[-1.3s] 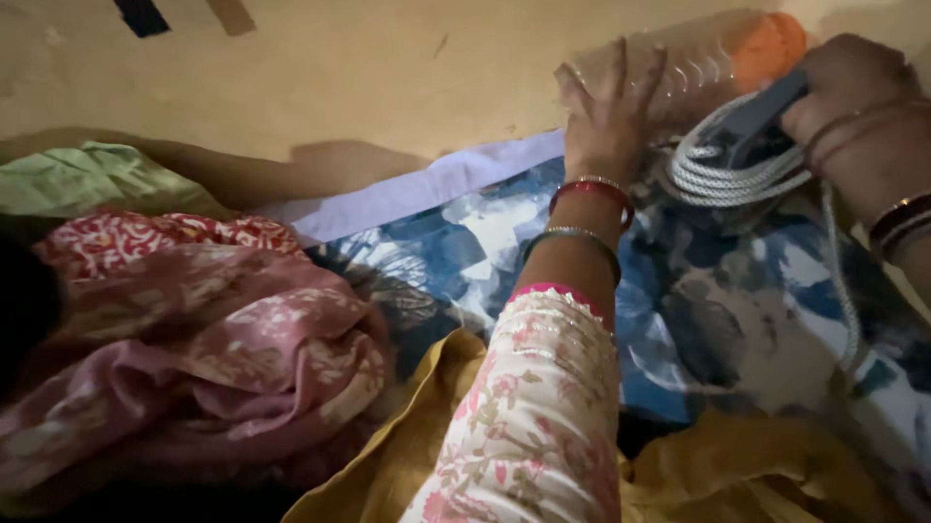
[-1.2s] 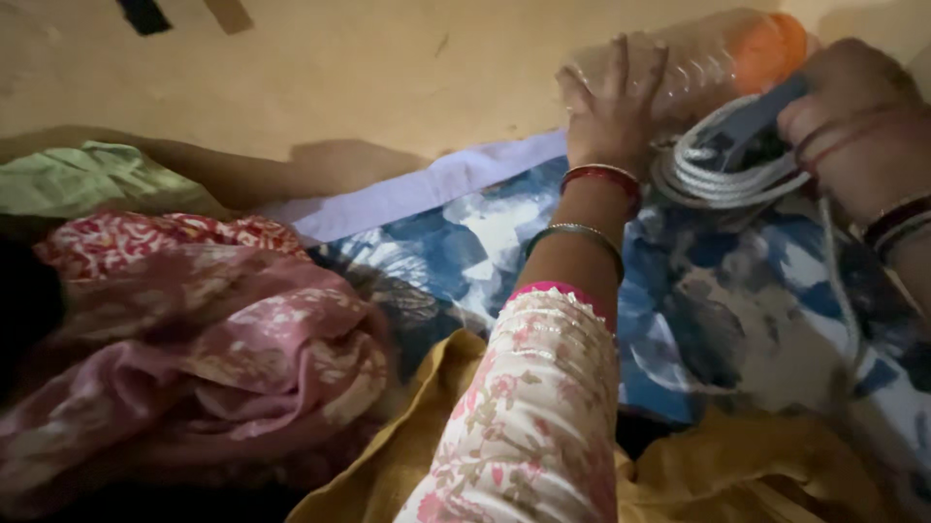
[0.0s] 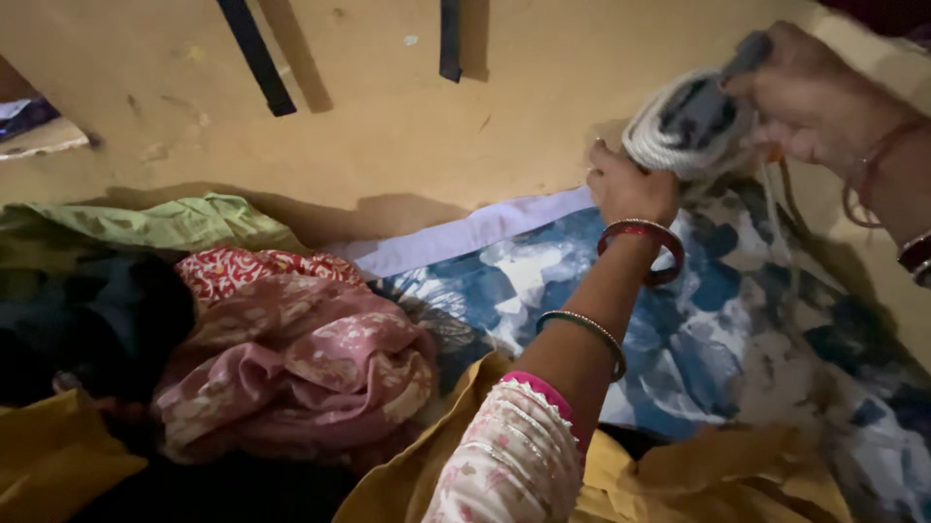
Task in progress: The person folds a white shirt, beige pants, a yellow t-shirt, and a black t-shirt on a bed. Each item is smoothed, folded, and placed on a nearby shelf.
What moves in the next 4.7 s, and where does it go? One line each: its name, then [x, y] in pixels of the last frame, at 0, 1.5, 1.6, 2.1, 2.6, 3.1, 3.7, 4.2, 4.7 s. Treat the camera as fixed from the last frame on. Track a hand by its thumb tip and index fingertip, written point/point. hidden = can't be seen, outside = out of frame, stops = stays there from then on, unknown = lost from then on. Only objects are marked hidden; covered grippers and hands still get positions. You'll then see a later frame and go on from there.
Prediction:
grey iron with wrapped white cord: [695, 119] [669, 84] [718, 99] stops
yellow t-shirt with black smiley panel: [669, 479] [669, 479] [669, 479] outside outside outside outside outside outside
left hand: [662, 167]/[596, 142] [524, 159]/[534, 124] [526, 183]/[514, 147] [476, 389]/[463, 367] [410, 276]/[402, 260] outside/[293, 23] [464, 302]/[444, 253] [438, 441]/[432, 400] outside/[459, 446]
right hand: [733, 88]/[756, 37] [695, 78]/[694, 49] [661, 161]/[633, 103] [752, 391]/[730, 377] outside outside outside outside/[841, 483] outside/[759, 425]

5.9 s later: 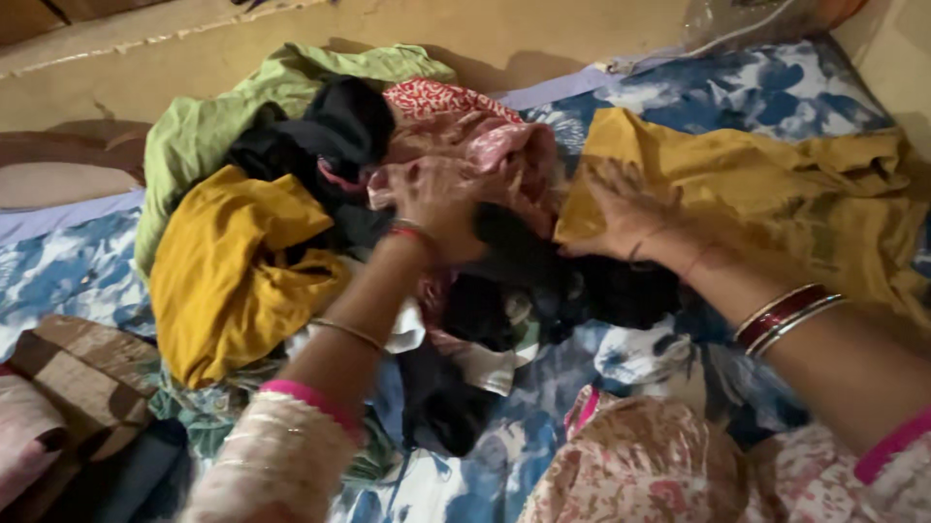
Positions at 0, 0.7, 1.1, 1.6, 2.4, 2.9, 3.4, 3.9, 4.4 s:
yellow t-shirt with black smiley panel: [756, 203] [757, 219] [765, 204] [759, 208] [770, 203] [765, 234] [762, 192] [761, 191] [751, 230]
pile of mixed clothes: [342, 247] [326, 219] stops
left hand: [480, 248]/[486, 177] [567, 301]/[575, 252] [635, 256]/[632, 252] [573, 226]/[555, 197] [538, 216]/[543, 210] [532, 257]/[538, 237] [598, 170]/[595, 136] [605, 206]/[606, 199] [582, 215]/[586, 206]
right hand: [567, 258]/[593, 171] [724, 327]/[727, 237] [844, 296]/[817, 265] [885, 280]/[878, 262] outside/[914, 250] outside/[926, 352] outside [879, 270]/[848, 251] [883, 253]/[893, 225]

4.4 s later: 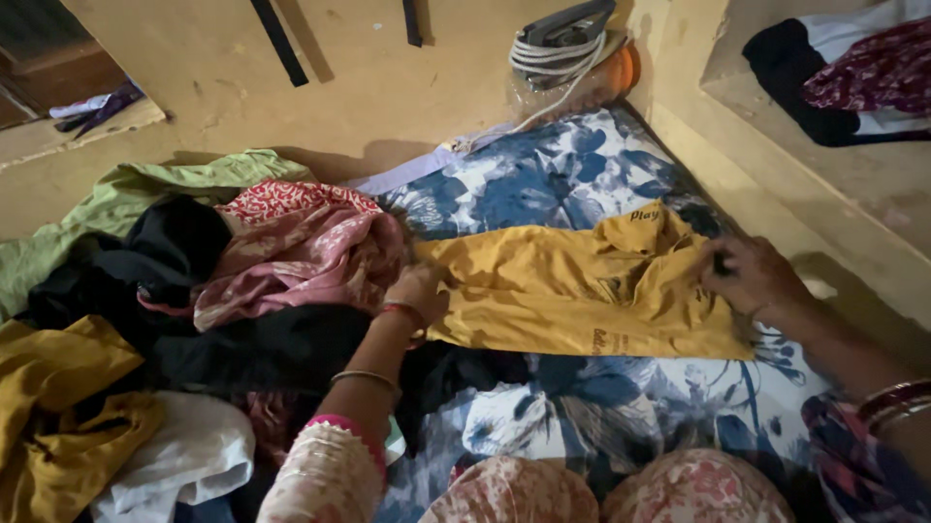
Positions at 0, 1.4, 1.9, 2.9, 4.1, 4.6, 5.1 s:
yellow t-shirt with black smiley panel: [582, 291] [568, 269] [573, 280] [467, 288] [458, 279] [477, 255] [584, 144]
left hand: [450, 295]/[454, 285] [433, 279]/[438, 273] [433, 256]/[423, 254] [425, 228]/[469, 240] [445, 266]/[428, 281] [456, 261]/[467, 268] [506, 203]/[517, 199]
right hand: [700, 285]/[700, 259] [706, 300]/[695, 286] [674, 279]/[673, 281] [487, 216]/[487, 206] [532, 278]/[553, 231] [535, 216]/[530, 217] [633, 148]/[624, 150]

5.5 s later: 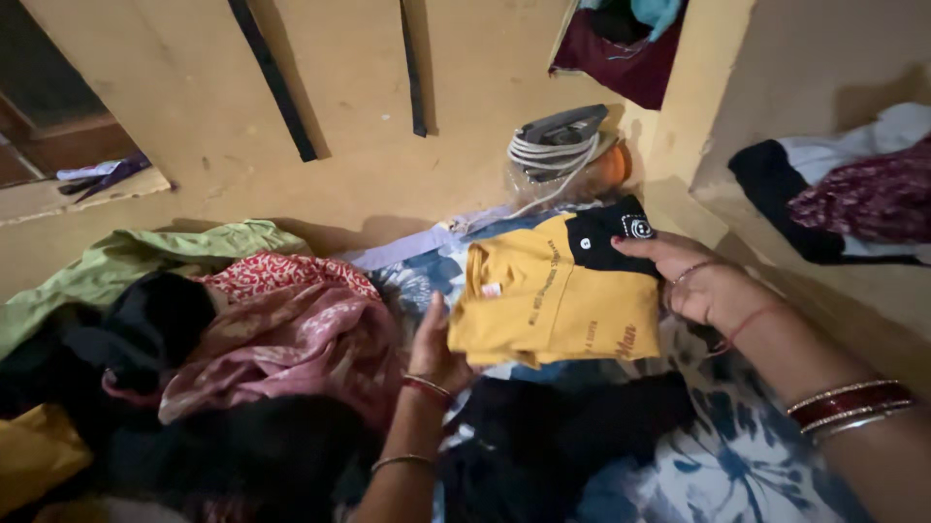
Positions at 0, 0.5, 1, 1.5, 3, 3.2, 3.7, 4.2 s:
yellow t-shirt with black smiley panel: [560, 291] [521, 274] [510, 257] [515, 279] stops
small black garment: [560, 436] [560, 436] [560, 436] [560, 436] [491, 344] [524, 346] [505, 281] [532, 419]
left hand: [434, 290]/[493, 290] [464, 293]/[463, 303] [520, 295]/[515, 273] [539, 342]/[511, 305] [358, 235]/[361, 230] [350, 266]/[355, 252] [364, 223]/[364, 210] [416, 490]/[440, 462]
right hand: [616, 245]/[608, 245] [600, 316]/[609, 305] [556, 327]/[553, 287] [557, 355]/[569, 308] [600, 391]/[608, 323] [603, 318]/[619, 253] [607, 254]/[611, 218] [646, 446]/[631, 411]

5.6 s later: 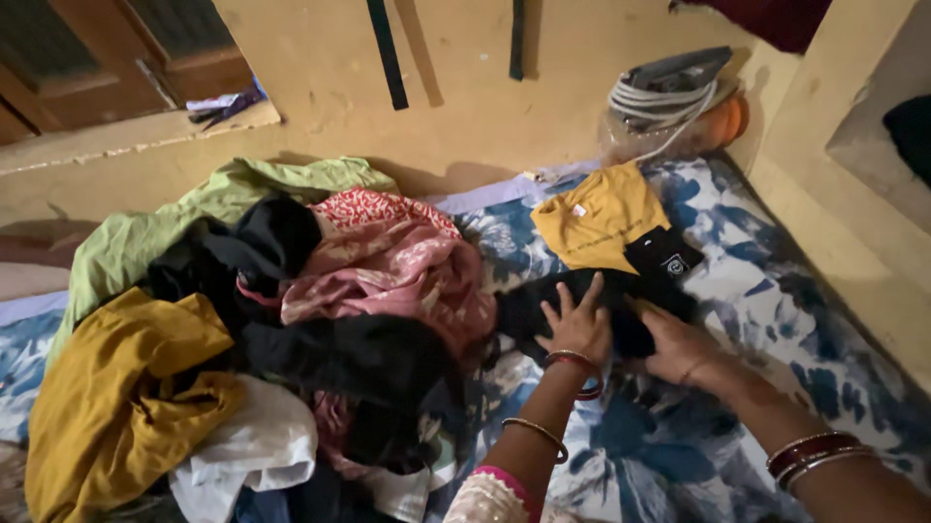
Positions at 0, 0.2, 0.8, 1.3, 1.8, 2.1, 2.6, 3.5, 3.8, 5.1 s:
yellow t-shirt with black smiley panel: [611, 225] [611, 225] [611, 225] [611, 225] [588, 228] [622, 121] outside hidden hidden hidden
small black garment: [596, 312] [606, 287] [622, 218] [631, 238] [603, 212] [624, 87] outside hidden hidden hidden
left hand: [601, 318]/[593, 285] [619, 259]/[606, 230] [575, 237]/[560, 230] [603, 256]/[579, 264] [575, 226]/[556, 219] [576, 131]/[558, 105] outside unknown
right hand: [630, 362]/[629, 295] [613, 339]/[619, 293] [647, 213]/[671, 197] [656, 253]/[684, 241] [647, 225]/[636, 219] [735, 32]/[676, 70] outside unknown

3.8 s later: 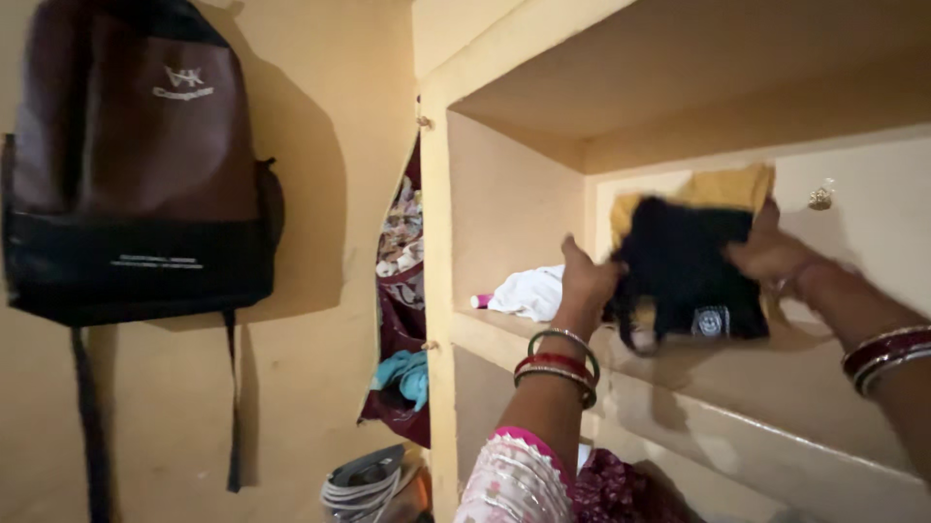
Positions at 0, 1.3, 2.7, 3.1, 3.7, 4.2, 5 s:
yellow t-shirt with black smiley panel: [695, 240] [714, 308] [716, 300] [716, 300] hidden hidden hidden
small black garment: [684, 261] [686, 298] [686, 289] [695, 293] hidden hidden hidden
left hand: [623, 266]/[567, 231] [616, 299]/[612, 280] [622, 331]/[586, 281] [586, 366]/[588, 367] [351, 409]/[327, 366] outside/[133, 490] outside
right hand: [717, 247]/[773, 198] [659, 332]/[674, 280] [638, 307]/[638, 279] [568, 339]/[574, 307] [369, 399]/[383, 355] outside/[180, 509] outside

